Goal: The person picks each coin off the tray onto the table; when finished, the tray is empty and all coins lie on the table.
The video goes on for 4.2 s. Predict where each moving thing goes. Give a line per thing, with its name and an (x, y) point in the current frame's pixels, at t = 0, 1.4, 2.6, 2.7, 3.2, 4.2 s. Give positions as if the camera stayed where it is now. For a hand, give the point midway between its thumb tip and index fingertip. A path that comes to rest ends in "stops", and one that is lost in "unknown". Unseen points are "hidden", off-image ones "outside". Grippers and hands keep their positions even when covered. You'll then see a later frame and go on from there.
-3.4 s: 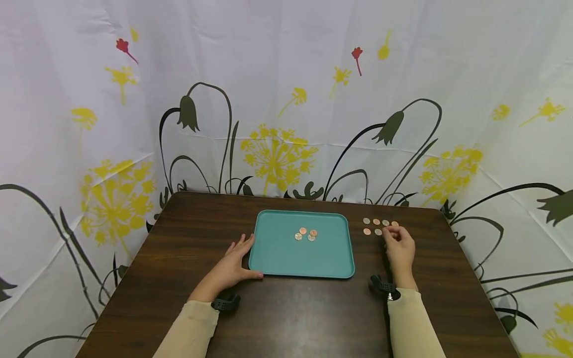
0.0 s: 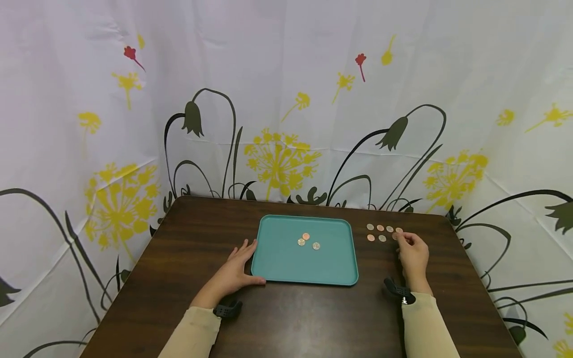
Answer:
right hand: (384, 232) (384, 236) (384, 233) (375, 232) (327, 236) (306, 246)

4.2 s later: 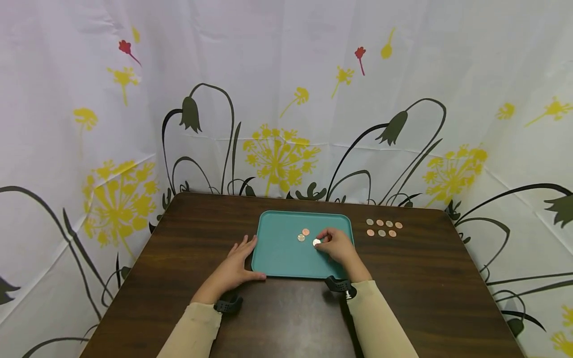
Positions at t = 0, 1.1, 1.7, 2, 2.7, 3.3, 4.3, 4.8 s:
dull copper coin: (316, 243) (352, 224) (400, 227) (409, 232) (402, 233) stops
right hand: (306, 242) (341, 223) (388, 226) (397, 230) (390, 232) (390, 232) (341, 231) (296, 236)

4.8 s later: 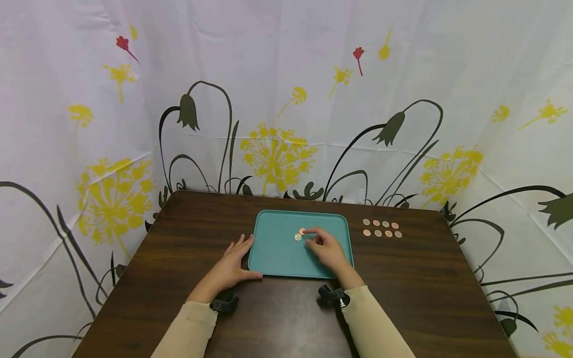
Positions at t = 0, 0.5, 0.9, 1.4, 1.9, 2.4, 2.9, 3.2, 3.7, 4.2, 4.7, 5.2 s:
pale copper coin: (297, 237) (300, 244) (300, 245) (306, 245) (315, 234) (372, 236) (368, 241) stops
right hand: (292, 235) (290, 243) (288, 243) (295, 247) (305, 234) (358, 235) (358, 241) (359, 241) (360, 240) (323, 237) (295, 229) (290, 231)

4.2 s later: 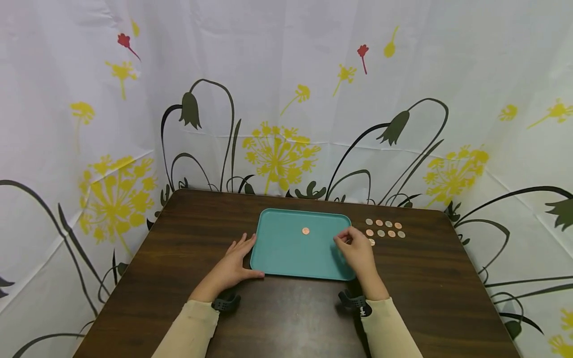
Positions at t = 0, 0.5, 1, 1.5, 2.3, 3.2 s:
shiny copper coin: (305, 231) (305, 231) (305, 230) (309, 232) (320, 232) (382, 242)
right hand: (325, 237) (297, 228) (292, 230) (299, 233) (311, 233) (372, 242)

